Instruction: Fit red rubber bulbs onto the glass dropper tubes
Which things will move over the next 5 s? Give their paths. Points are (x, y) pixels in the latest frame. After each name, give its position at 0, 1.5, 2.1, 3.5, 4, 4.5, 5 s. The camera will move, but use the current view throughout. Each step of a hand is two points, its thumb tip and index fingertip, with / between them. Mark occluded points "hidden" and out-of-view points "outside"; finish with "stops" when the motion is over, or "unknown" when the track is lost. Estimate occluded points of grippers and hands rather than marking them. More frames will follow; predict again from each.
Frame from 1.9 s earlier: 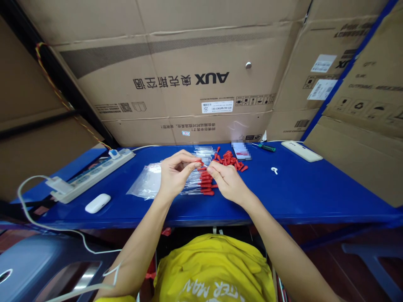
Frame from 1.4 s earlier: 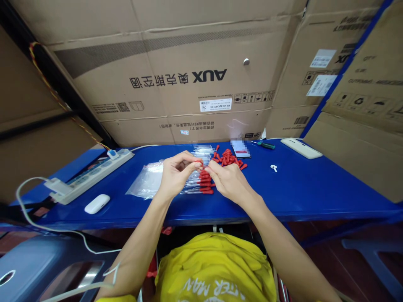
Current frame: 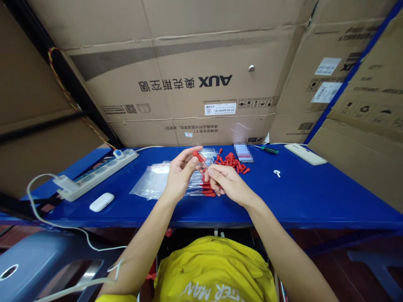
left hand: (201, 158)/(201, 152) (196, 152)/(194, 158) (201, 160)/(198, 160) (200, 173)/(206, 172) (200, 173)/(206, 171) (206, 173)/(206, 168) (207, 168)/(211, 164)
right hand: (207, 169)/(207, 182) (201, 175)/(203, 178) (213, 164)/(213, 167) (216, 168)/(213, 167) (225, 166)/(222, 166) (223, 165)/(221, 164) (211, 163)/(211, 164)

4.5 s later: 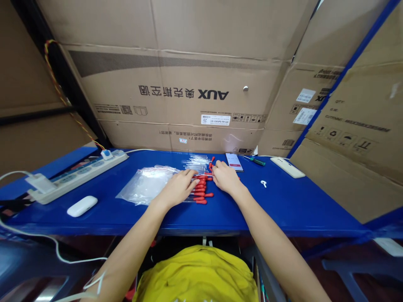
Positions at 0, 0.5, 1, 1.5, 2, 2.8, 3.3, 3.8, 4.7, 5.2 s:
red rubber bulb: hidden hidden hidden (239, 178) (233, 171) (211, 175) (210, 173) (210, 174) (214, 173) (213, 174)
left hand: (198, 180)/(199, 176) (201, 175)/(204, 172) (199, 176)/(204, 175) (207, 177)/(208, 184) (207, 177)/(209, 183) (206, 176)/(205, 183) (206, 176)/(204, 184) (206, 177)/(204, 186) (207, 178)/(208, 180) (206, 179)/(204, 185)
right hand: (215, 174)/(213, 172) (205, 171)/(205, 171) (228, 171)/(228, 169) (235, 181)/(237, 179) (229, 173)/(231, 173) (210, 179)/(215, 177) (209, 178)/(213, 176) (209, 178)/(213, 177) (214, 177)/(214, 172) (216, 175)/(217, 173)

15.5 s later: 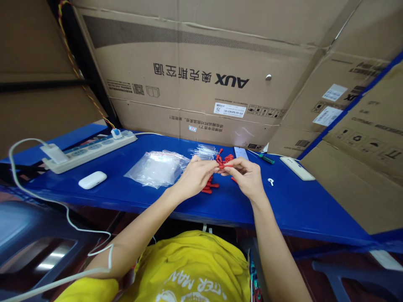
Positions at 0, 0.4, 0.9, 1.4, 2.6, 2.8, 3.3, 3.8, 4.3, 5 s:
red rubber bulb: (222, 166) (223, 159) (227, 154) (205, 154) (203, 162) (202, 162) (204, 158) (206, 154) (205, 155) (204, 159)
glass dropper tube: (217, 168) (215, 165) (219, 171) (211, 162) (206, 166) (206, 166) (206, 166) (210, 162) (209, 163) (207, 165)
left hand: (218, 169)/(214, 178) (218, 166)/(217, 172) (217, 163)/(217, 164) (205, 149)/(207, 151) (204, 155)/(196, 167) (203, 156)/(196, 167) (206, 160)/(199, 169) (206, 150)/(207, 153) (204, 149)/(206, 154) (205, 153)/(206, 160)
right hand: (224, 167)/(225, 168) (219, 165)/(220, 158) (222, 158)/(221, 162) (214, 162)/(210, 170) (208, 169)/(207, 175) (207, 170)/(207, 176) (205, 170)/(207, 178) (213, 163)/(208, 169) (211, 164)/(206, 174) (208, 166)/(207, 176)

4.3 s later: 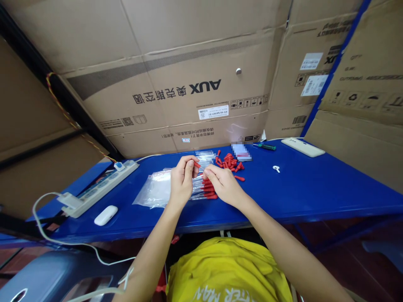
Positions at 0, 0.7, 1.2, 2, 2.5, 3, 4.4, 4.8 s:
glass dropper tube: (203, 170) (202, 173) (203, 172) (206, 169) (207, 168) (205, 162) hidden hidden
left hand: (193, 160)/(198, 162) (196, 163)/(200, 168) (197, 164)/(202, 170) (192, 158)/(195, 163) (196, 160)/(198, 158) (196, 163)/(198, 159) (199, 169)/(202, 170) (207, 164)/(212, 165)
right hand: (205, 171)/(204, 181) (203, 174)/(206, 183) (201, 174)/(207, 184) (205, 171)/(207, 179) (206, 171)/(208, 177) (215, 162)/(210, 167) (242, 179)/(241, 179) (240, 175)/(239, 175)

